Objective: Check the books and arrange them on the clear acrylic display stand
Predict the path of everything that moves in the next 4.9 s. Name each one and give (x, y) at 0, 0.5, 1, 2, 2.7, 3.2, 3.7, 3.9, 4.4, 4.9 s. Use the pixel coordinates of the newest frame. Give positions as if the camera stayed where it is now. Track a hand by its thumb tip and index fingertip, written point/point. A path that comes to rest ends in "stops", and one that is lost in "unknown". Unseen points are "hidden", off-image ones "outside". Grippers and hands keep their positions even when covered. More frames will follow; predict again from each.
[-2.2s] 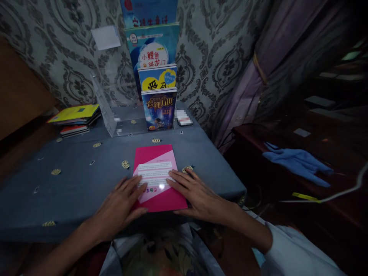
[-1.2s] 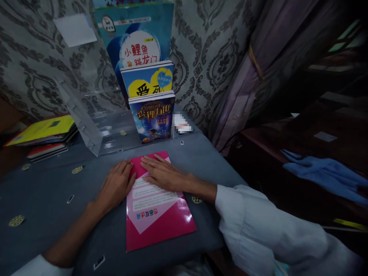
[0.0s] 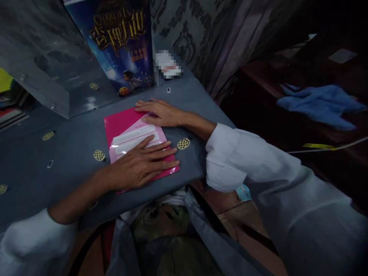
pink picture puzzle book: (138, 146) (138, 146) (138, 146) (132, 216) (116, 107) (137, 136) stops
left hand: (161, 171)/(179, 164) (151, 168)/(162, 156) (114, 177)/(121, 156) (94, 264)/(119, 209) (84, 130)/(93, 117) (112, 136)/(112, 133) (109, 122)/(112, 113) stops
right hand: (143, 119)/(133, 111) (144, 123)/(136, 119) (127, 208)/(115, 189) (184, 231)/(171, 214) (147, 121)/(144, 114) (158, 130)/(154, 125) (112, 124)/(98, 117) (126, 120)/(116, 115) (133, 113)/(133, 104) (135, 112)/(135, 105)

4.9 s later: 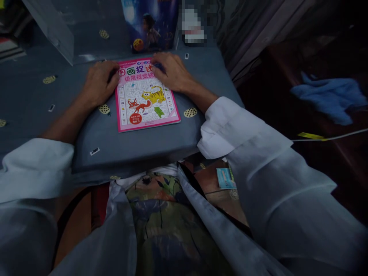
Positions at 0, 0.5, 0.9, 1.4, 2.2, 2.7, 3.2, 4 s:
left hand: (119, 73)/(120, 67) (119, 74)/(124, 67) (151, 71)/(158, 65) (156, 75)/(167, 69) (163, 104)/(177, 103) (162, 119)/(174, 118) (114, 137)/(132, 130) (123, 104)/(126, 100)
right hand: (148, 69)/(148, 63) (163, 63)/(152, 59) (166, 56)/(154, 46) (165, 59)/(153, 53) (164, 61)/(153, 55) (162, 82)/(154, 74) (144, 117)/(131, 108) (138, 162)/(130, 136)

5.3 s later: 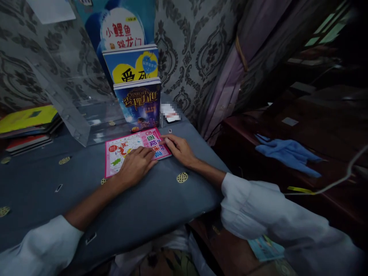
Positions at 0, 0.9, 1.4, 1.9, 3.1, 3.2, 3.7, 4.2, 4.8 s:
pink picture puzzle book: (137, 151) (136, 152) (136, 151) (133, 173) (133, 164) stops
left hand: (156, 161)/(154, 154) (154, 158)/(154, 156) (129, 160)/(129, 150) (131, 218)/(132, 195) (144, 189)/(148, 182) (145, 189)/(147, 183) (150, 176)/(154, 168) (146, 144)/(148, 136) (140, 174)/(143, 158)
right hand: (165, 139)/(157, 138) (167, 139)/(164, 149) (163, 160)/(160, 157) (166, 152)/(157, 150) (168, 166)/(151, 167) (169, 169)/(152, 171) (171, 192)/(158, 189) stops

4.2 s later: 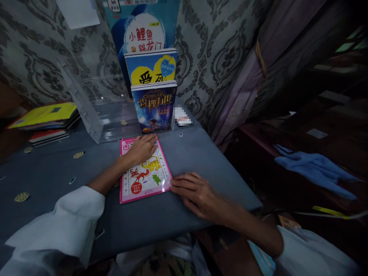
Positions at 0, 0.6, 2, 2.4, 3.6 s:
pink picture puzzle book: (144, 166) (144, 166) (141, 167) (141, 167) outside
left hand: (157, 145)/(158, 138) (149, 175)/(153, 159) (132, 157)/(131, 148) (126, 151)/(124, 141) outside
right hand: (181, 196)/(165, 190) (181, 196)/(167, 191) (155, 171)/(153, 160) (156, 172)/(153, 161) outside

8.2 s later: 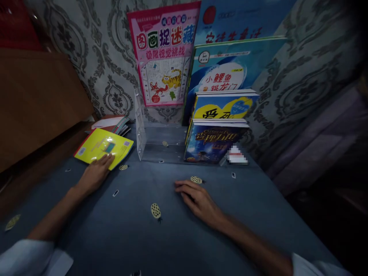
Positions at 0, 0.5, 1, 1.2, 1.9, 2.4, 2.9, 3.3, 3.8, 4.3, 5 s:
yellow book with red edge: (104, 148) (110, 186) (135, 199) (168, 208) (199, 213) stops
left hand: (106, 168)/(115, 158) (100, 175)/(93, 167) (118, 198)/(121, 183) (145, 200)/(139, 187) (183, 198)/(180, 181) (183, 198)/(180, 181) (180, 197)/(172, 177) (186, 198)/(183, 180) (228, 210)/(226, 190) (229, 223)/(229, 201) (159, 225)/(168, 197)
right hand: (183, 192)/(174, 194) (182, 193)/(173, 194) (184, 190)/(177, 184) (191, 189)/(182, 185) (189, 200)/(186, 183) (214, 192)/(207, 181) (215, 191)/(209, 183) (224, 185)/(214, 176) (229, 178)/(219, 171) (225, 182)/(217, 183) (222, 186)/(214, 181)

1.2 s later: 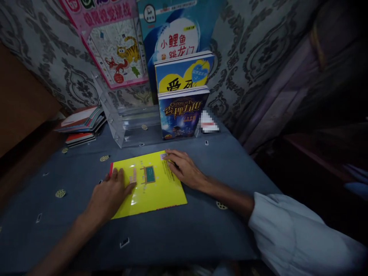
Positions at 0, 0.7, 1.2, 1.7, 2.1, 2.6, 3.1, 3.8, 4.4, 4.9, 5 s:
yellow book with red edge: (146, 182) (174, 179) (174, 179) (174, 179) (174, 179) (174, 179) (174, 179) (174, 179) (173, 181) (183, 194) (185, 198)
left hand: (130, 182)/(123, 172) (164, 172)/(161, 158) (164, 172)/(161, 158) (161, 172)/(153, 156) (167, 171)/(164, 157) (201, 172)/(200, 156) (201, 181)/(203, 164) (144, 199)/(148, 174) (175, 243)/(182, 200) (164, 210)/(178, 187) (161, 205)/(173, 182)
right hand: (168, 163)/(161, 160) (169, 172)/(166, 158) (190, 160)/(184, 152) (191, 159)/(186, 154) (198, 152)/(189, 147) (201, 145)/(193, 142) (197, 149)/(192, 152) (196, 153)/(190, 151) (197, 155)/(190, 152) (229, 195)/(220, 192) (233, 212)/(222, 204)

